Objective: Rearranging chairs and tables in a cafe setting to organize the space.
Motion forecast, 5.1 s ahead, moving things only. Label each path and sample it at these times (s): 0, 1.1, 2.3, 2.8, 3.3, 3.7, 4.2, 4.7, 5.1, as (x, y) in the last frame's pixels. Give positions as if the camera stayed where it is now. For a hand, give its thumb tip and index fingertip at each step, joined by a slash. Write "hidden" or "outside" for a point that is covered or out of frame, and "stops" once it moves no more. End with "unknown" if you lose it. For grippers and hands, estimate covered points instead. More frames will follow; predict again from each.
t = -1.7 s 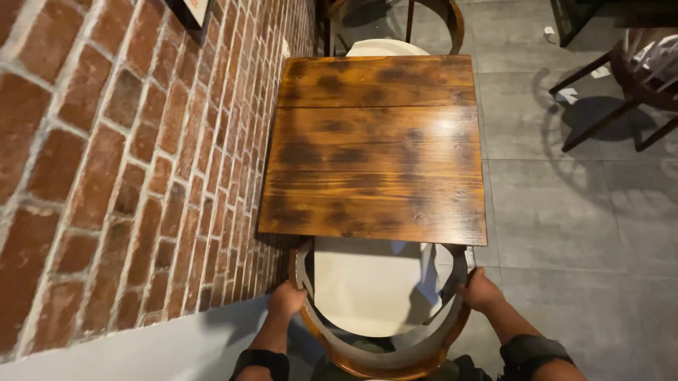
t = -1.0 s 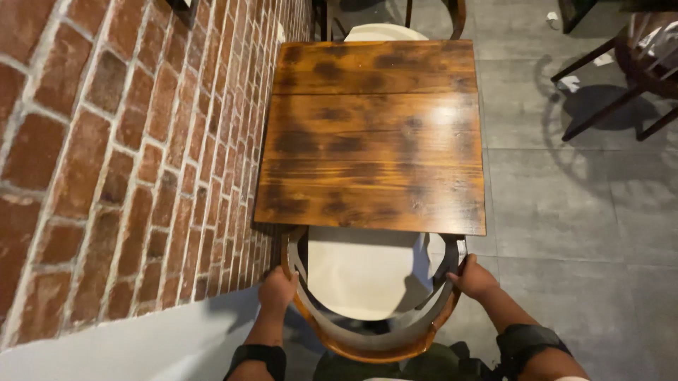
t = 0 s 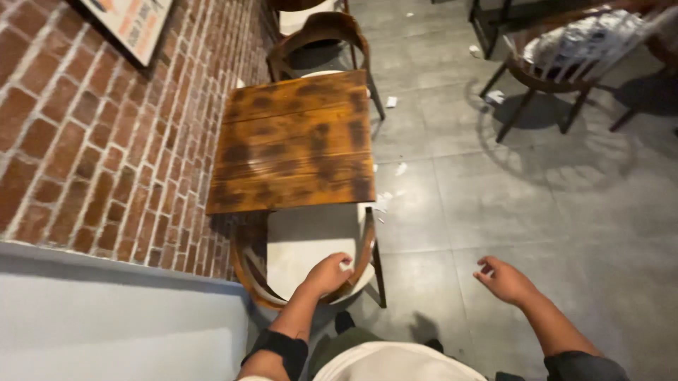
left hand: (351, 272)/(349, 262) (485, 269)/(486, 258) (485, 169)/(478, 166) (476, 126)/(466, 126) (424, 95)/(418, 97) (387, 104)/(381, 107) (364, 124)/(358, 132) (368, 141)/(361, 149) (372, 142)/(367, 150)
right hand: (474, 275)/(480, 265) (611, 324)/(617, 317) (616, 169)/(616, 165) (596, 122)/(594, 119) (527, 48)/(525, 46) (460, 43)/(455, 42) (402, 45)/(398, 46) (368, 50)/(362, 51) (350, 68)/(343, 68)

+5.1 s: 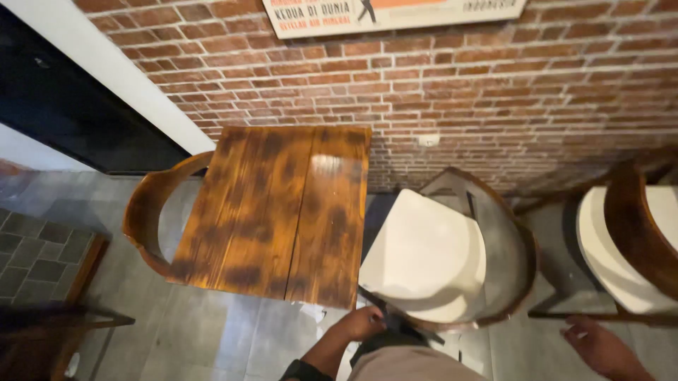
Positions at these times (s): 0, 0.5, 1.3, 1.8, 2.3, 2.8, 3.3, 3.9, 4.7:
wooden armchair with cream seat: (440, 257) (440, 257) (501, 238) (539, 226) (516, 223) (513, 229) (492, 241) (432, 247) (376, 138)
left hand: (385, 328)/(381, 319) (395, 307)/(389, 297) (424, 285)/(411, 280) (460, 301)/(442, 311) (471, 282)/(452, 298) (485, 295)/(481, 308) (465, 315)/(455, 323) (423, 326)/(415, 334) (332, 195)/(301, 202)
right hand: (565, 334)/(570, 322) (555, 264)/(558, 254) unknown

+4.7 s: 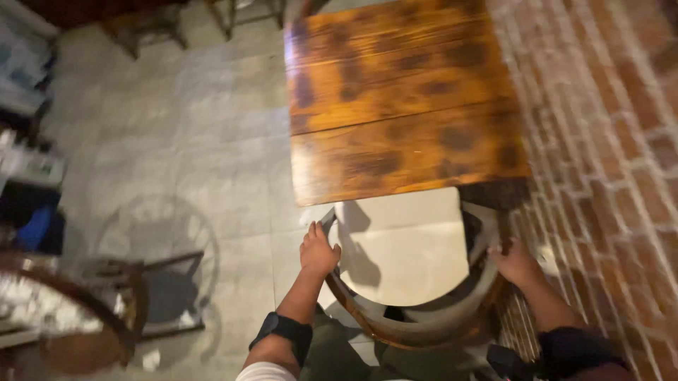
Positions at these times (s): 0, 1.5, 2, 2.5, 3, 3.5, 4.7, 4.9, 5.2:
wooden armchair with cream seat: (408, 259) outside outside hidden hidden hidden hidden hidden hidden
left hand: (335, 255)/(314, 230) outside outside outside outside outside outside outside outside
right hand: (489, 257)/(510, 250) outside unknown

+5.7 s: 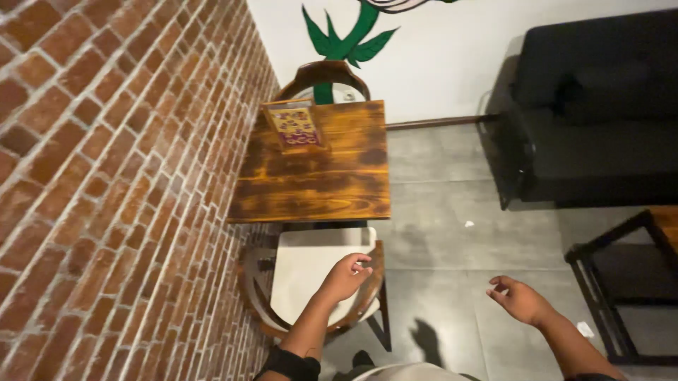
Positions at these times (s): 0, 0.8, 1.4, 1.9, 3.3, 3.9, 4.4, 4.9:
left hand: (371, 271)/(369, 261) (463, 316)/(460, 302) (503, 255)/(504, 247) (496, 222)/(496, 217) (568, 128)/(564, 127) (578, 101)/(575, 102) (560, 103)/(558, 103) (557, 110)/(551, 110)
right hand: (489, 291)/(493, 283) outside (660, 338)/(668, 335) (645, 278)/(656, 278) outside outside outside outside

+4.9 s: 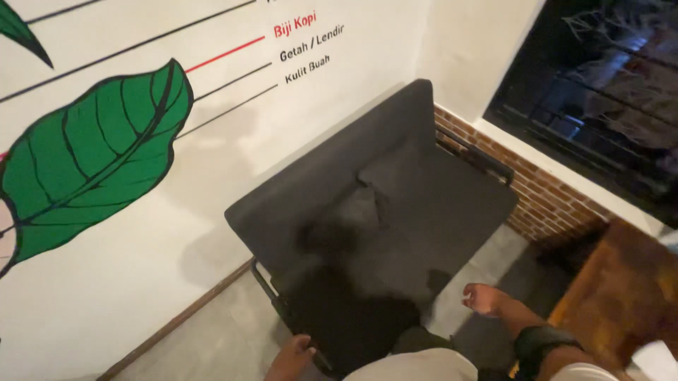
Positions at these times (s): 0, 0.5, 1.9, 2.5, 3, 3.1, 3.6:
dark gray cushion: (341, 222) (341, 222) (341, 222) (341, 222) (341, 222) (321, 221) (341, 260)
dark gray cushion: (394, 178) (394, 178) (394, 178) (394, 178) (394, 178) (365, 173) (404, 200)
left hand: (314, 349)/(308, 337) (345, 289)/(336, 283) (371, 264)/(361, 262) (366, 228)/(354, 230) (344, 197)/(321, 196) (346, 203)/(317, 201) (370, 265)/(342, 264)
right hand: (464, 301)/(465, 293) (466, 244)/(469, 240) (450, 206)/(446, 197) (399, 172)/(390, 162) (376, 167)/(364, 155) (376, 168)/(363, 153) (433, 172)/(417, 164)

